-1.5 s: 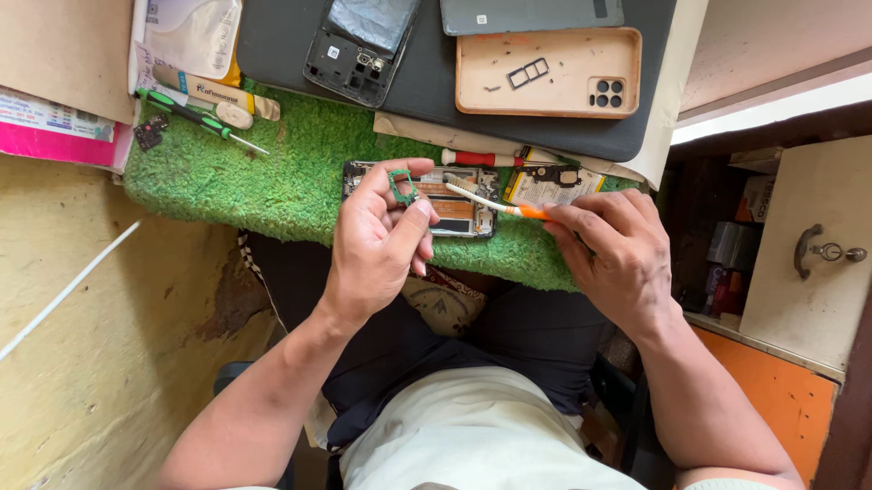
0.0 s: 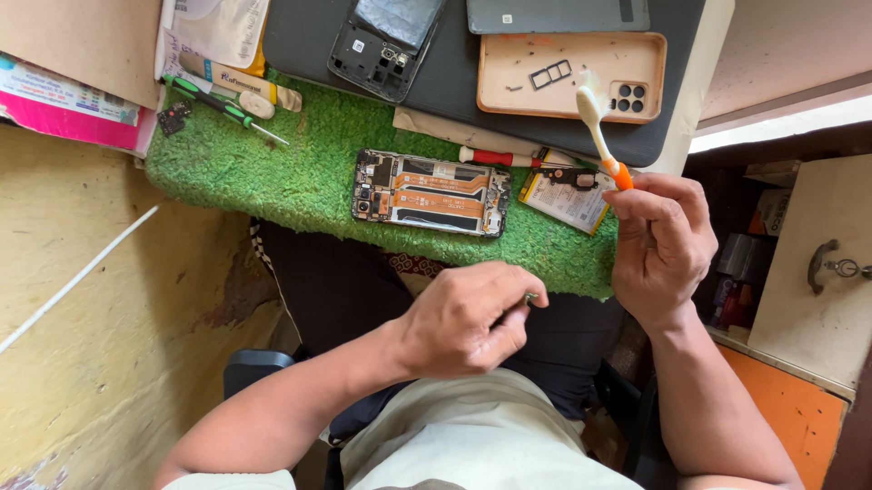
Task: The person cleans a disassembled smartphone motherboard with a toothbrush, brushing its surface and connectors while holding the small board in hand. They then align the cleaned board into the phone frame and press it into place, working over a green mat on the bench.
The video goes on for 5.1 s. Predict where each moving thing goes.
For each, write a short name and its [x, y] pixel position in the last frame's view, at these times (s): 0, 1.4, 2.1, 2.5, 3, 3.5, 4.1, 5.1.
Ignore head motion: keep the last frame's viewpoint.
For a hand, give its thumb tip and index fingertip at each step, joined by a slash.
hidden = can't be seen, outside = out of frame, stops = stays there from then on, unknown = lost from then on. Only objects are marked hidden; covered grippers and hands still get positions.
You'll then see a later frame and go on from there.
small green circuit board: [529, 298] hidden hidden [467, 198] [475, 200] [470, 209] [478, 216] [483, 215]
orange and white toothbrush: [617, 169] [607, 176] [521, 174] [519, 179] stops
left hand: [522, 313]/[538, 298] [438, 239]/[410, 142] [490, 256]/[495, 189] [476, 225]/[488, 155] [479, 223]/[495, 157] [474, 242]/[488, 148] [483, 248]/[495, 173] [486, 252]/[501, 177]
right hand: [622, 192]/[616, 195] [551, 261]/[585, 184] [623, 183]/[594, 166] [607, 193]/[581, 173] [584, 180]/[557, 168] [584, 178]/[589, 172] [587, 178]/[587, 173] [595, 181]/[541, 167]

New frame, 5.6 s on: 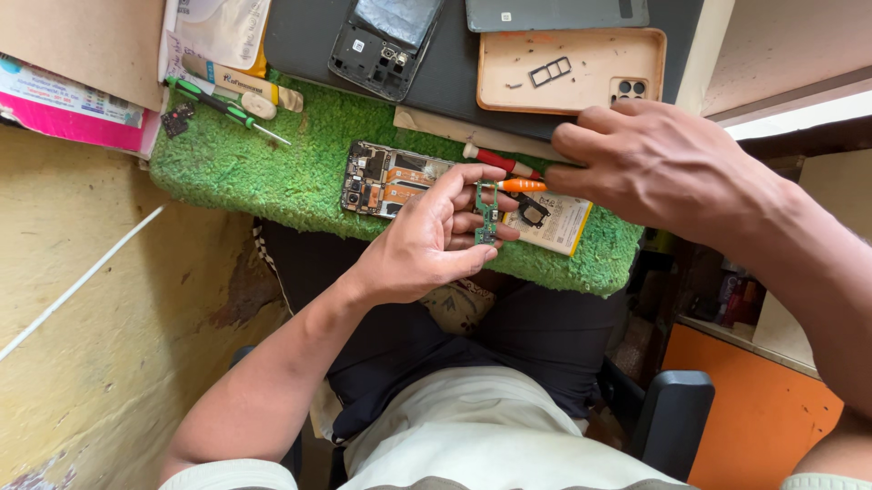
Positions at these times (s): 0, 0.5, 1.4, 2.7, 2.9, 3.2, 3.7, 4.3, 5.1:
small green circuit board: [486, 215] [495, 224] [497, 252] [520, 262] [517, 259] [510, 246] stops
small metal blade with blue end: hidden [599, 222] hidden [558, 275] [557, 274] [538, 248] [527, 248] stops
left hand: [489, 252]/[502, 174] [496, 270]/[508, 182] [494, 292]/[510, 213] [515, 289]/[531, 226] [517, 293]/[527, 217] [514, 291]/[520, 203] [511, 280]/[512, 199] stops
right hand: [601, 189]/[561, 174] [601, 198]/[603, 175] [542, 254]/[545, 238] [532, 272]/[535, 273] [530, 273]/[535, 270] [548, 250]/[560, 237] [524, 260]/[531, 248] stops

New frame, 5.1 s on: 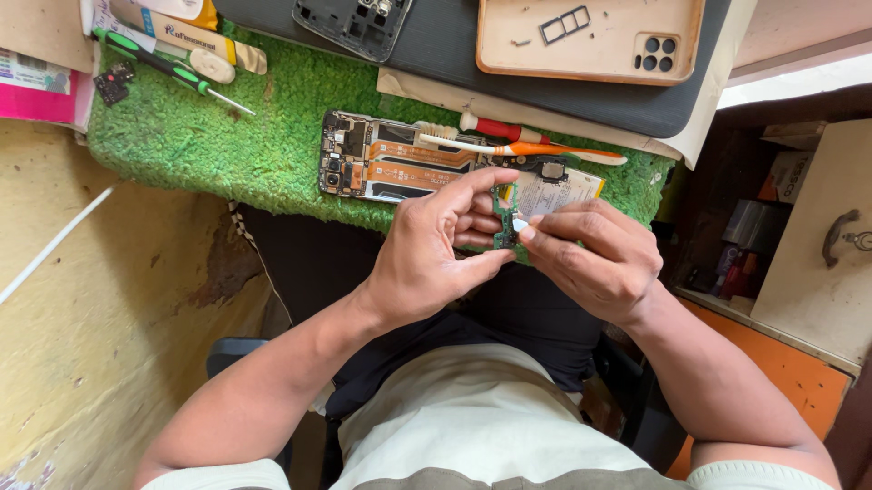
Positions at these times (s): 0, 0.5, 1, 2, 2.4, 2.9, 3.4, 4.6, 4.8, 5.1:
small metal blade with blue end: [523, 226] [523, 228] [526, 227] [525, 224] [525, 228] [535, 214] [539, 216] [533, 222] stops
right hand: [522, 238]/[527, 232] [520, 242]/[529, 236] [522, 240]/[533, 233] [524, 241]/[528, 230] [521, 244]/[528, 236] [543, 214]/[558, 204] [542, 219]/[542, 210] stops

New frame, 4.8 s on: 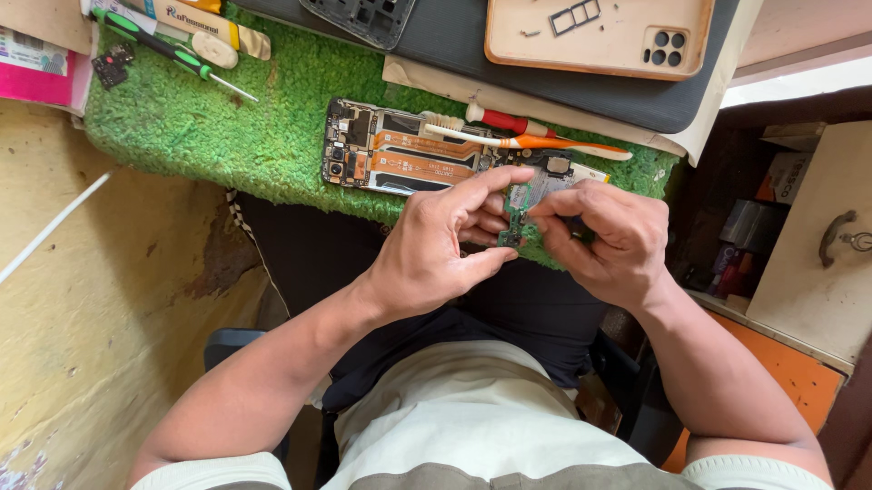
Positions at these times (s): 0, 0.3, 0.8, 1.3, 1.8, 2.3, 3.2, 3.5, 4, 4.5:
small green circuit board: [515, 219] [515, 217] [516, 219] [514, 218] [502, 201] [502, 197] [502, 200] [504, 199] [533, 233] [528, 227]
orange and white toothbrush: [530, 142] [530, 142] [530, 142] [530, 142] [530, 142] [582, 134] [618, 200] [634, 185] [625, 209] [742, 182]
small metal blade with blue end: [535, 218] [534, 216] [536, 214] [567, 187] [545, 196] stops
left hand: [509, 259]/[531, 169] [507, 256]/[530, 168] [508, 259]/[529, 169] [510, 260]/[530, 172] [504, 247]/[514, 156] [505, 240]/[513, 152] [503, 243]/[514, 158] [504, 243]/[516, 158] [527, 267]/[546, 188] [521, 268]/[534, 181]
right hand: [541, 218]/[542, 211] [544, 217]/[543, 211] [545, 209]/[547, 202] [576, 183]/[573, 172] [607, 158]/[585, 137] [642, 149]/[644, 142] [640, 199]/[647, 193] [662, 185]/[670, 184] [538, 253]/[599, 243] [608, 190]/[673, 201]

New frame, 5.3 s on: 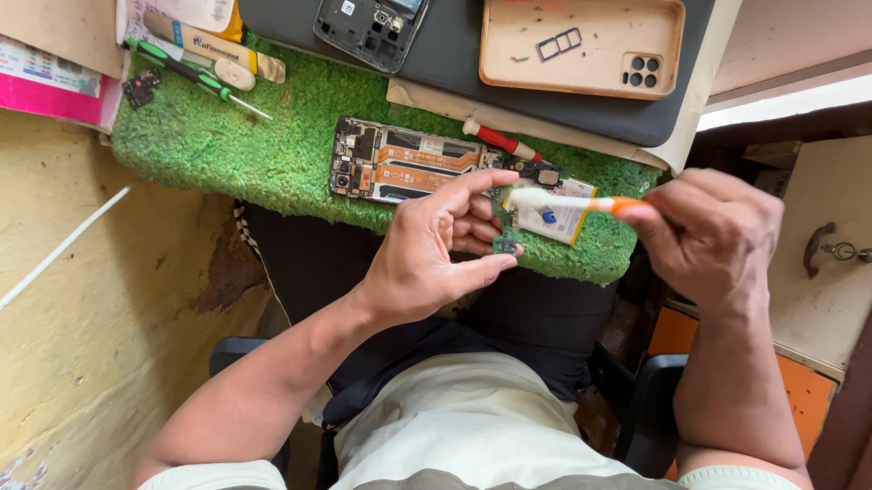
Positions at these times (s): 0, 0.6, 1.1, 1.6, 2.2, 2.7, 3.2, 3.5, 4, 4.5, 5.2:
small green circuit board: [505, 222] [516, 235] [494, 231] [500, 250] [528, 265] [537, 283] [515, 238] [506, 231] [508, 228] [496, 226] [496, 223]
orange and white toothbrush: [620, 206] [646, 190] [635, 189] [578, 163] [570, 159] stops
left hand: [507, 267]/[516, 178] [511, 279]/[529, 191] [480, 228]/[513, 186] [486, 240]/[493, 207] [514, 282]/[515, 256] [531, 292]/[534, 271] [506, 250]/[508, 232] [502, 241]/[504, 223] [505, 239]/[505, 219] [498, 235]/[497, 216] [496, 231]/[499, 211]
right hand: [606, 214]/[647, 216] [636, 189]/[659, 195] [633, 185]/[649, 187] [601, 175]/[618, 155] [556, 261]/[568, 251] [550, 285]/[557, 280] [643, 207]/[665, 207] [596, 185]/[611, 186] [533, 240]/[539, 219] [550, 233]/[560, 226] [550, 223]/[556, 211]

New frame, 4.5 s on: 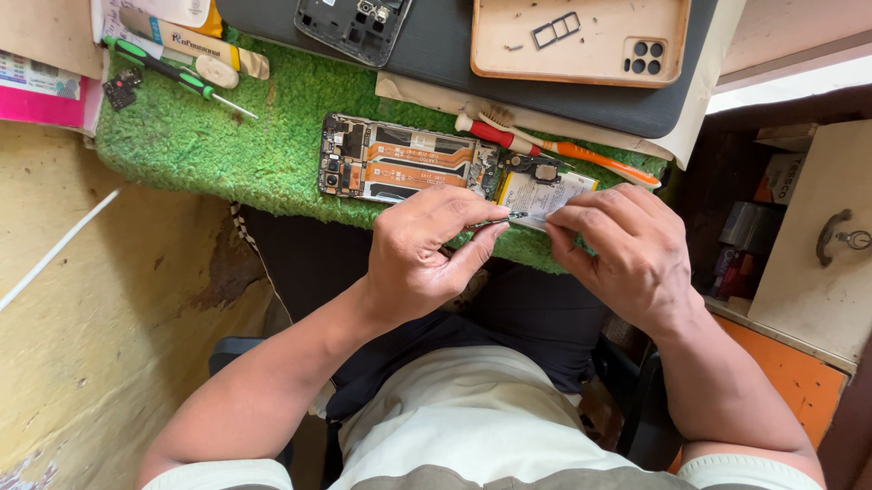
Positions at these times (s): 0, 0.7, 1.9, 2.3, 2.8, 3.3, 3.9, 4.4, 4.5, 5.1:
small green circuit board: [496, 220] [495, 217] [492, 221] [492, 221] [492, 222] [494, 220] [480, 198] [484, 203] stops
orange and white toothbrush: [571, 150] [571, 150] [557, 159] [560, 155] [560, 157] [566, 159] [579, 236] stops
small metal blade with blue end: [538, 218] [539, 200] hidden hidden hidden hidden [578, 153] stops
red screwdriver with white cap: [493, 135] [493, 135] [499, 127] [503, 113] stops
left hand: [498, 229]/[497, 210] [496, 225]/[498, 206] [497, 227]/[500, 211] [497, 229]/[500, 212] [496, 228]/[499, 212] [494, 226]/[497, 209] [472, 213]/[478, 185] [475, 217]/[485, 190] stops
right hand: [552, 226]/[562, 218] [552, 215]/[558, 203] [591, 173]/[601, 171] [585, 164]/[596, 160] [594, 152]/[597, 144] [589, 158]/[588, 151] [591, 248]/[576, 210] [581, 247]/[570, 209] [581, 247]/[571, 210] [589, 246]/[574, 212]

